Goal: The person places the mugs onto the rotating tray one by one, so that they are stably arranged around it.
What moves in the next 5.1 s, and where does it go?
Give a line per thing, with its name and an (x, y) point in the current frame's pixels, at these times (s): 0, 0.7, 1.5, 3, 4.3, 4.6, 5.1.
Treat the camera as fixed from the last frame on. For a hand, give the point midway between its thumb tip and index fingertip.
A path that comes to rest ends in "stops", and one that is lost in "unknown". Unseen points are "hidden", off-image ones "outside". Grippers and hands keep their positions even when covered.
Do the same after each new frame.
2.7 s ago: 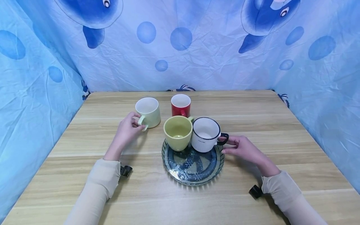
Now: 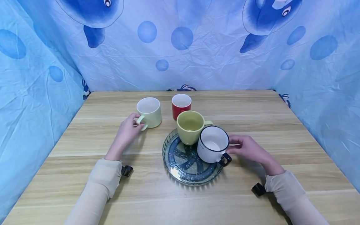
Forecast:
pale green mug: (150, 112) (150, 113) (149, 114) (156, 122) (166, 130) (168, 130) (170, 130)
left hand: (138, 122) (137, 122) (132, 118) (136, 130) (145, 140) (148, 141) (150, 143)

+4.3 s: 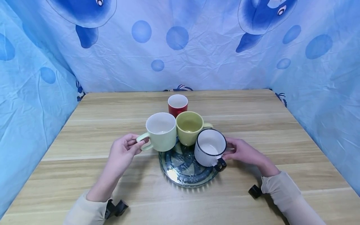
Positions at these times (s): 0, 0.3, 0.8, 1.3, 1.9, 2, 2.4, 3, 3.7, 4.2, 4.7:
pale green mug: (161, 131) (164, 131) (166, 131) (167, 132) (169, 136) (169, 136) (170, 138) (172, 142) stops
left hand: (140, 142) (143, 143) (145, 145) (149, 149) (144, 145) (143, 143) (143, 138) (147, 133) (153, 131) (162, 125) (167, 123)

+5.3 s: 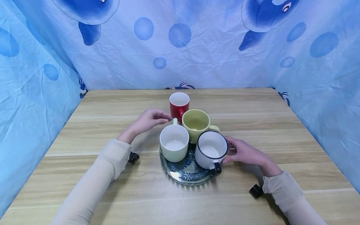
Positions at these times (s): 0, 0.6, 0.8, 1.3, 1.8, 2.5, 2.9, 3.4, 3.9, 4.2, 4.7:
pale green mug: (174, 142) (175, 140) (176, 138) (177, 136) (183, 132) (185, 131) (190, 129) stops
yellow-green mug: (196, 126) (200, 126) (202, 127) (204, 127) (211, 135) (213, 137) (215, 141) stops
white mug with black rim: (212, 149) (211, 152) (210, 154) (208, 156) (201, 161) (198, 162) (193, 163) stops
left hand: (166, 120) (165, 120) (164, 119) (165, 119) (168, 118) (172, 117) (176, 117) (177, 118) (171, 117) (164, 116) (162, 115)

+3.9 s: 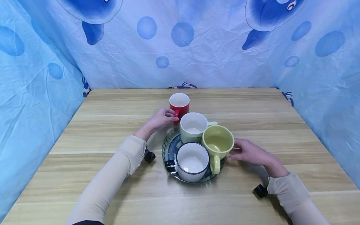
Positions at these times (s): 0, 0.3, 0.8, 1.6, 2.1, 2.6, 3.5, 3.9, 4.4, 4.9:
red mug: (179, 106) (177, 107) (176, 107) (175, 109) (167, 114) (162, 116) (164, 123) (167, 126) (168, 131) (171, 132)
left hand: (173, 117) (166, 115) (164, 114) (159, 110) (151, 114) (145, 118) (144, 127) (147, 131) (148, 137) (150, 140)

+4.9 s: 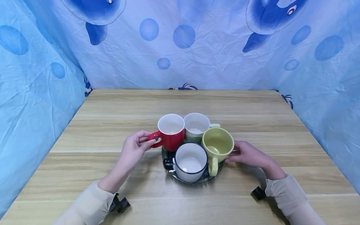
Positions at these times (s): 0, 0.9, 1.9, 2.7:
red mug: (171, 132) (176, 136) (176, 137) (175, 139)
left hand: (150, 139) (157, 145) (161, 151) (162, 154)

